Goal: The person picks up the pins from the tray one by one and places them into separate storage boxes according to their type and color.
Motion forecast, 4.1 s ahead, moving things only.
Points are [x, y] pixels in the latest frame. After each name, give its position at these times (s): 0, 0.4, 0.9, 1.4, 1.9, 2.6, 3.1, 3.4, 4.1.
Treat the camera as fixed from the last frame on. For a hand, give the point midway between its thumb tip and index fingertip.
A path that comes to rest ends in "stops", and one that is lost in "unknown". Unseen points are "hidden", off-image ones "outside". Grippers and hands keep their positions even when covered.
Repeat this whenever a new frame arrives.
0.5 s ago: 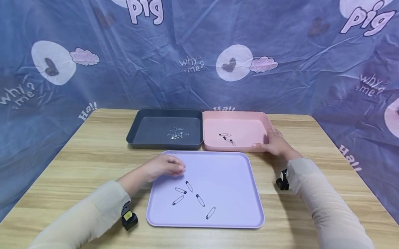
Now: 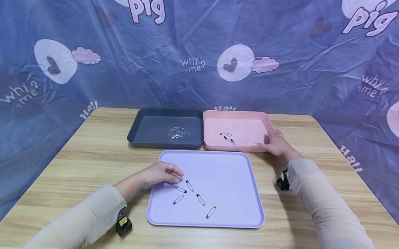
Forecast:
black safety pin: [181, 190] [181, 190] [181, 190] [181, 189] [184, 174] [198, 152] [211, 144] [216, 140] [228, 135]
left hand: [183, 181] [182, 188] [182, 191] [181, 190] [184, 176] [199, 154] [213, 146] [218, 140] [230, 132]

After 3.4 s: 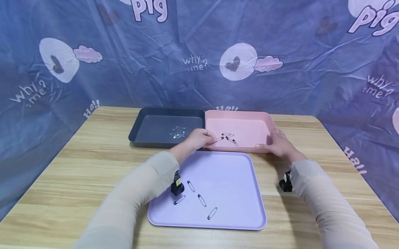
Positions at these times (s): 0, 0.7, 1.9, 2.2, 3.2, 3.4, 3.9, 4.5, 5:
black safety pin: [219, 140] [230, 135] [237, 140] stops
left hand: [220, 140] [233, 132] [240, 133] [240, 130] [228, 137] [224, 142] [212, 153] [200, 171] [196, 182]

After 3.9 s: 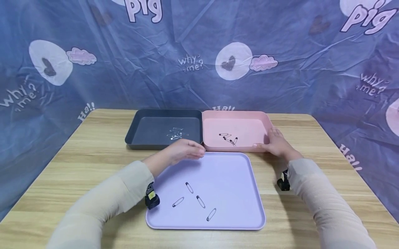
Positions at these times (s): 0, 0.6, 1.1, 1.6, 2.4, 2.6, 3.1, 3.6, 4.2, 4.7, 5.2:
black safety pin: [189, 187] [189, 187] [189, 187] [190, 188] [192, 180] [197, 172] [212, 154] [223, 142] [229, 134] [232, 132] [233, 132]
left hand: [208, 153] [197, 170] [193, 181] [192, 188] [193, 181] [197, 174] [212, 155] [225, 142] [230, 133] [234, 133] [236, 133]

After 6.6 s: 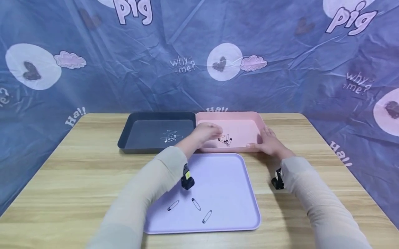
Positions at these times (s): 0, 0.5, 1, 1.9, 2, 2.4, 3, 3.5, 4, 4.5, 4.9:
black safety pin: [173, 205] [173, 205] [173, 205] [173, 205] [173, 205] [176, 209] [177, 210] [177, 204] [187, 186] [202, 169] [213, 156]
left hand: [226, 131] [214, 146] [199, 159] [178, 195] [178, 199] [179, 211] [178, 212] [179, 206] [189, 188] [206, 171] [218, 158]

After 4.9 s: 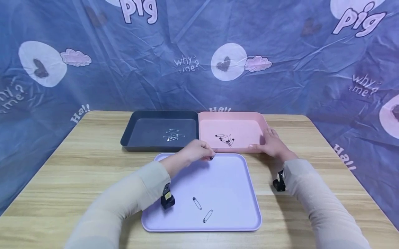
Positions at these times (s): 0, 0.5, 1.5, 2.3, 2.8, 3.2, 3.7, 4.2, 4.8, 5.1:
black safety pin: [213, 154] [221, 140] [224, 135] stops
left hand: [218, 156] [226, 140] [228, 132] [230, 133] [231, 134] [228, 140] [221, 155] [211, 173] [206, 189] [203, 195]

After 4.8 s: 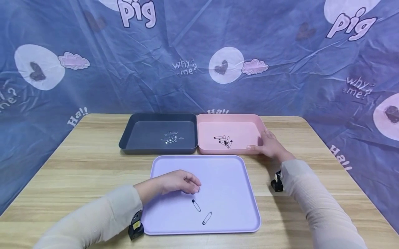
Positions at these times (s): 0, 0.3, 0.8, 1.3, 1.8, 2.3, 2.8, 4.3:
black safety pin: [196, 205] [196, 205] [196, 205] [197, 202] [200, 184] [208, 160] [217, 137] [222, 139]
left hand: [202, 191] [200, 197] [198, 205] [198, 204] [201, 186] [209, 163] [217, 140] [223, 134]

